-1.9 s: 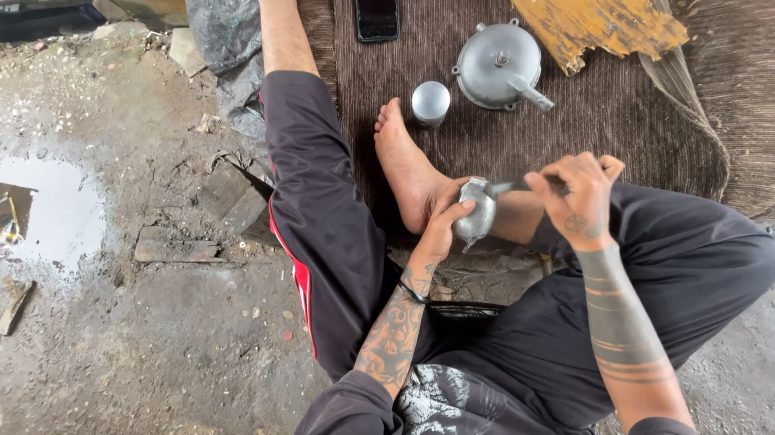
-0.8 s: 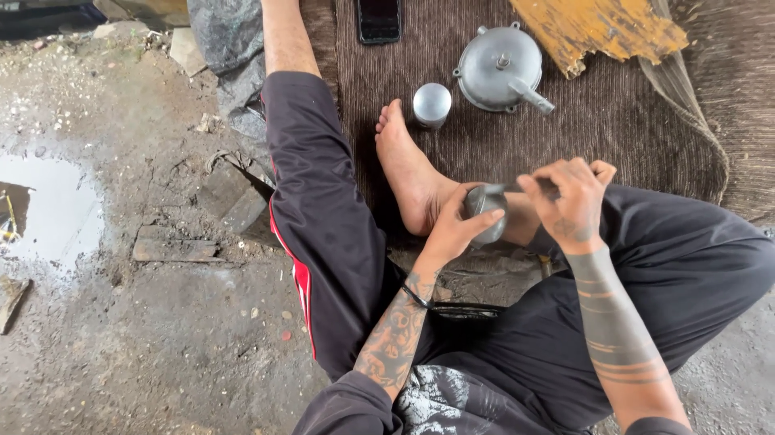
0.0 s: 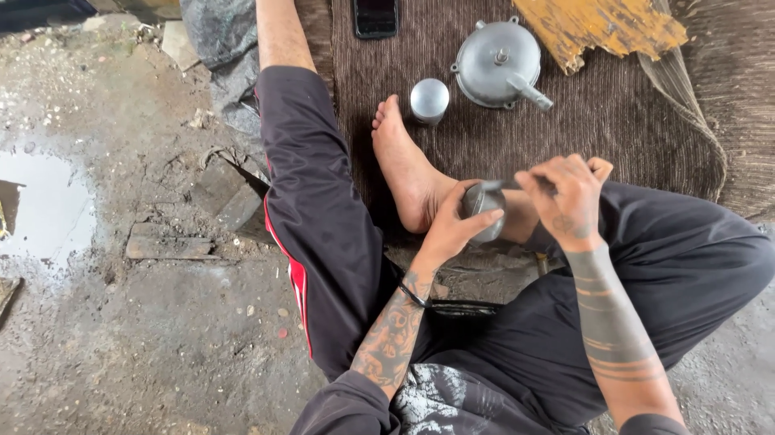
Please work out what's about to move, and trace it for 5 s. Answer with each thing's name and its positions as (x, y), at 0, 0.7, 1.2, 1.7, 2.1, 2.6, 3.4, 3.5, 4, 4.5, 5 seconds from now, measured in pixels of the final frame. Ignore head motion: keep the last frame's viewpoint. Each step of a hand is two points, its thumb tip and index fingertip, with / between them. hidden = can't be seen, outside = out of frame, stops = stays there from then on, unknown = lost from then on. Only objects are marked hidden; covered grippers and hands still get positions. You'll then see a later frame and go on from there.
small rounded metal casting: (483, 210) (491, 221) (488, 225) stops
left hand: (506, 217)/(489, 185) (511, 249)/(508, 195) (504, 247)/(503, 197) (500, 234)/(501, 197) (496, 231)/(497, 201) (498, 230)/(499, 202) (496, 225)/(500, 201) stops
right hand: (513, 170)/(530, 180) (525, 170)/(539, 191) (533, 160)/(545, 189) (525, 160)/(538, 189) (520, 159)/(534, 187) (513, 162)/(527, 193) (513, 162)/(532, 189) (512, 165)/(531, 194) (513, 166)/(534, 196) (516, 165)/(536, 195) (520, 160)/(536, 194)

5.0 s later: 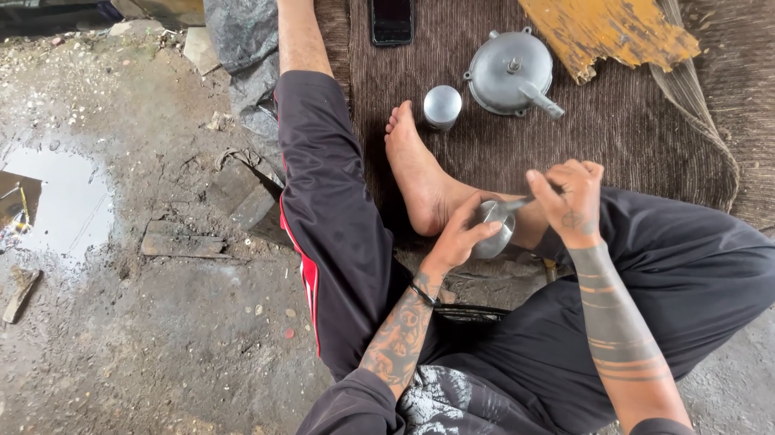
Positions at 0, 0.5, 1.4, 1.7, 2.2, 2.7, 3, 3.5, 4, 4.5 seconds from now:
right hand: (531, 168)/(546, 201) (532, 168)/(549, 196) (527, 173)/(543, 202) (527, 169)/(542, 199) (520, 172)/(536, 199) (506, 181)/(533, 199) (501, 182)/(527, 202) (506, 179)/(532, 199) (516, 171)/(531, 192) (516, 174)/(530, 193)

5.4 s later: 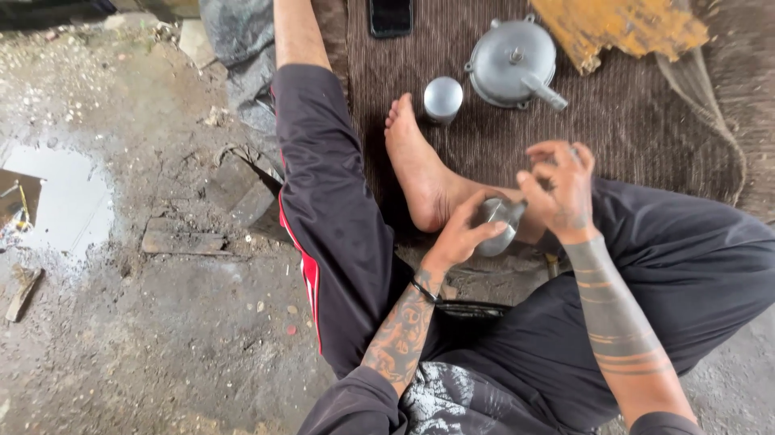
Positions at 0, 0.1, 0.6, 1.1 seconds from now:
small rounded metal casting: (495, 226) (493, 225) (489, 212) (485, 214)
thin metal scraping tool: (536, 188) (540, 187) (532, 167) (544, 172)
left hand: (510, 230)/(512, 202) (508, 228)/(510, 201) (495, 205)/(502, 187) (485, 195)/(501, 186)
right hand: (516, 172)/(532, 190) (518, 175)/(532, 193) (506, 162)/(525, 180) (519, 155)/(538, 174)

